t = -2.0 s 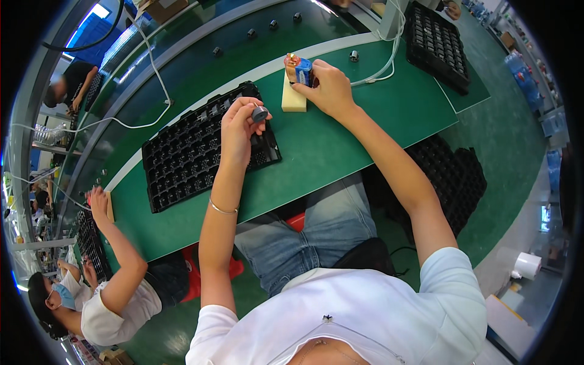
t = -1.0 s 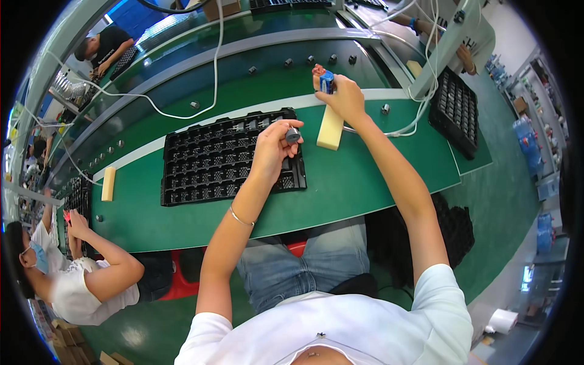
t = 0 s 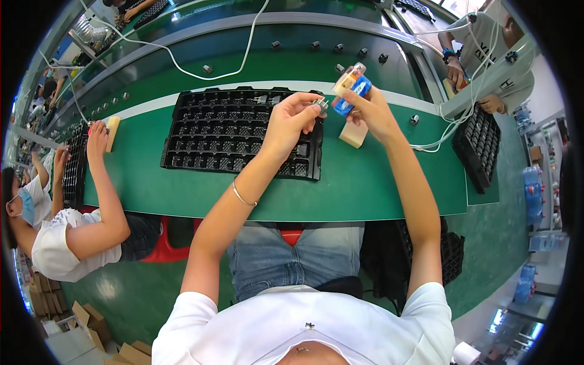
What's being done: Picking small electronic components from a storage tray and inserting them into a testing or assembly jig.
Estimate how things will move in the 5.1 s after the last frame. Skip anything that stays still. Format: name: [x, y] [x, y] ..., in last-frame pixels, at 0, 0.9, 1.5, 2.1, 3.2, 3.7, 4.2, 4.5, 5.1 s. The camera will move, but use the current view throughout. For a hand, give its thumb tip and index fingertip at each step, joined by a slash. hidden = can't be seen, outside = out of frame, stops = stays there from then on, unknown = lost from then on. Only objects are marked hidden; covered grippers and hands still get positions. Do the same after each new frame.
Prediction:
blue and orange handheld test jig: [352, 90] [388, 109] [374, 111] hidden [381, 109] [377, 109] [375, 110] [370, 108] [366, 102]
small gray plug adapter: [320, 105] [373, 114] hidden hidden [373, 120] [371, 124] hidden hidden hidden
small gray plug adapter: [261, 99] [260, 96] [259, 94] [301, 101] [323, 120] [325, 124] stops
left hand: [318, 108]/[320, 99] [264, 95]/[243, 96] [263, 94]/[250, 97] [291, 91]/[291, 95] [315, 111]/[318, 115] stops
right hand: [342, 91]/[341, 92] [379, 106]/[391, 91] [360, 117]/[375, 107] unknown

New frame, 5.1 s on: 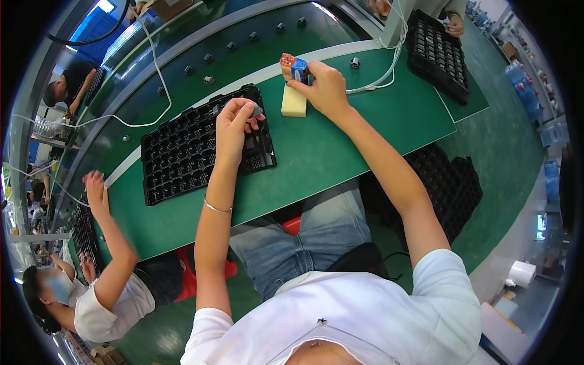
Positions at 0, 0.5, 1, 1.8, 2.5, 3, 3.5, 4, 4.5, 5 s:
blue and orange handheld test jig: [296, 69] [298, 73] [298, 69] [257, 39] [284, 81] [290, 87] [319, 77] [314, 77] [307, 77] [308, 77]
small gray plug adapter: [255, 111] [255, 110] [260, 109] [252, 104] [262, 97] [271, 102] [286, 95] [300, 90] hidden hidden
small gray plug adapter: hidden hidden hidden hidden hidden hidden hidden [221, 106] [215, 104] [210, 101]
left hand: [250, 103]/[256, 107] [249, 101]/[256, 106] [253, 102]/[259, 105] [246, 93]/[257, 97] [257, 97]/[259, 94] [271, 105]/[265, 104] [254, 104]/[242, 100] [224, 107]/[208, 114] [219, 104]/[207, 115] [215, 100]/[202, 104]
right hand: [290, 83]/[309, 79] [293, 89]/[308, 81] [293, 85]/[307, 79] [256, 49]/[261, 38] [278, 69]/[272, 74] [284, 78]/[278, 81] [308, 75]/[311, 61] [301, 84]/[306, 69] [294, 86]/[302, 70] [295, 86]/[303, 70]

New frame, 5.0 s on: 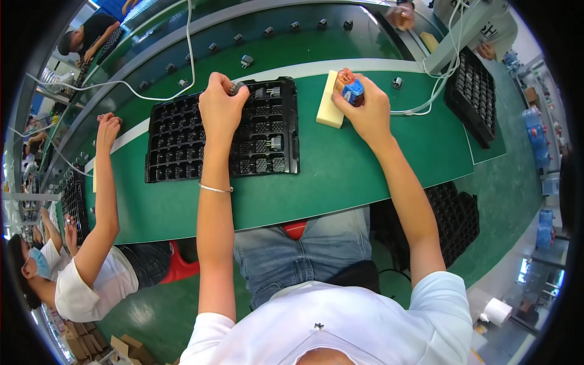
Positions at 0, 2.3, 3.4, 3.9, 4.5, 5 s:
small gray plug adapter: [237, 88] [296, 96] stops
left hand: [243, 87]/[228, 89] [293, 90]/[295, 94] stops

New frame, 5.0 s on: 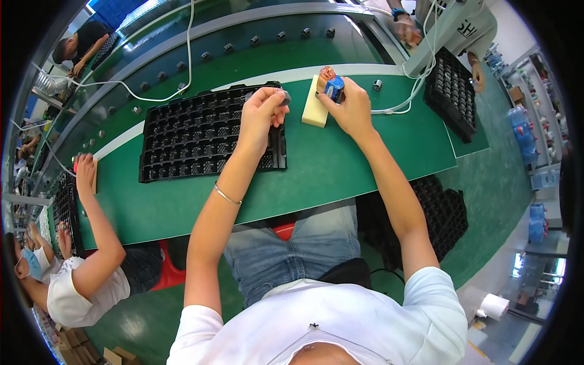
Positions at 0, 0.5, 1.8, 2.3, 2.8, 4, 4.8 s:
blue and orange handheld test jig: [331, 84] [335, 79] [328, 81] [329, 83] [348, 87] [363, 86] [321, 90]
small gray plug adapter: [285, 98] [285, 97] hidden [285, 98] [288, 99] [298, 97] [300, 100]
right hand: [320, 93]/[333, 87] [323, 92]/[339, 92] [319, 92]/[333, 86] [318, 94]/[335, 90] [332, 93]/[340, 79] [357, 77]/[352, 76] [315, 85]/[307, 88]

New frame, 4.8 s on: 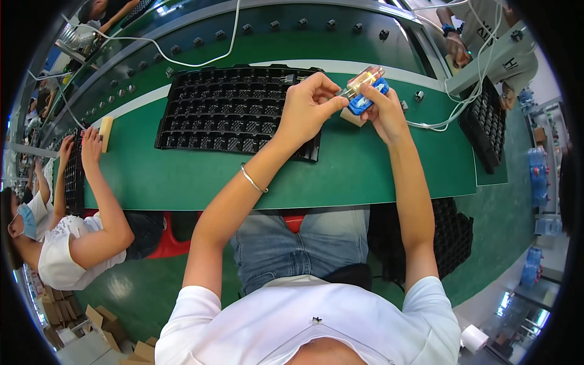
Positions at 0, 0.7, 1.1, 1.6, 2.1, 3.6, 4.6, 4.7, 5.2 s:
blue and orange handheld test jig: [367, 90] [394, 90] [383, 89] [380, 89] [378, 84] [355, 81] [376, 85] stops
small gray plug adapter: [344, 95] [376, 93] [371, 94] hidden hidden [335, 43] stops
small gray plug adapter: [288, 78] hidden hidden [286, 65] [309, 76] [332, 84] hidden hidden hidden
left hand: [347, 101]/[336, 96] [297, 77]/[275, 76] [293, 78]/[275, 81] [285, 70]/[276, 70] [301, 70]/[314, 70] [333, 84]/[327, 85] [310, 81]/[286, 80] [309, 80]/[286, 80] [313, 82]/[296, 81]
right hand: [363, 84]/[352, 85] [381, 89]/[394, 76] [369, 90]/[383, 79] [364, 93]/[378, 85] [362, 91]/[374, 82] [346, 77]/[340, 78] [364, 89]/[376, 78] [364, 89]/[375, 77] [362, 94]/[375, 80]

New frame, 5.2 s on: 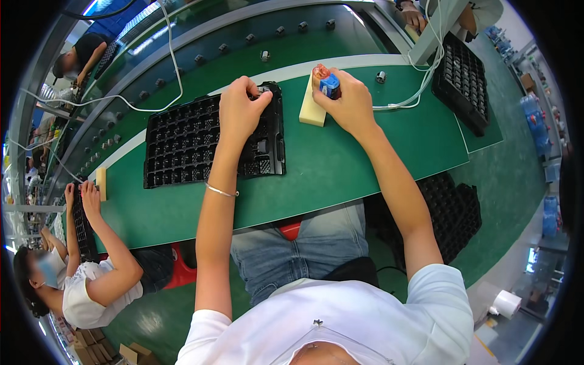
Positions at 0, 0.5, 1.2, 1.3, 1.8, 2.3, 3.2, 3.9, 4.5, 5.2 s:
blue and orange handheld test jig: [326, 82] [338, 76] [330, 83] [330, 84] [318, 64] [331, 80] [322, 74] [283, 38] [306, 77] [314, 91]
small gray plug adapter: hidden [316, 87] hidden hidden hidden [314, 94] hidden hidden [261, 58] [261, 58]
small gray plug adapter: [262, 90] [272, 96] [276, 98] [276, 98] [277, 98] [277, 98] [277, 96] [275, 93] [282, 93] [295, 103]
left hand: [266, 95]/[250, 99] [267, 90]/[271, 94] [271, 91]/[274, 96] [271, 92]/[275, 96] [272, 90]/[278, 93] [273, 91]/[278, 95] [271, 91]/[277, 93] [268, 87]/[271, 91] [281, 93]/[279, 93] [296, 103]/[289, 105]
right hand: [315, 92]/[327, 74] [322, 80]/[334, 65] [319, 93]/[327, 78] [319, 94]/[326, 80] [307, 74]/[320, 62] [321, 90]/[339, 83] [312, 88]/[329, 77] [281, 51]/[290, 42] [297, 77]/[294, 70] [306, 91]/[303, 94]

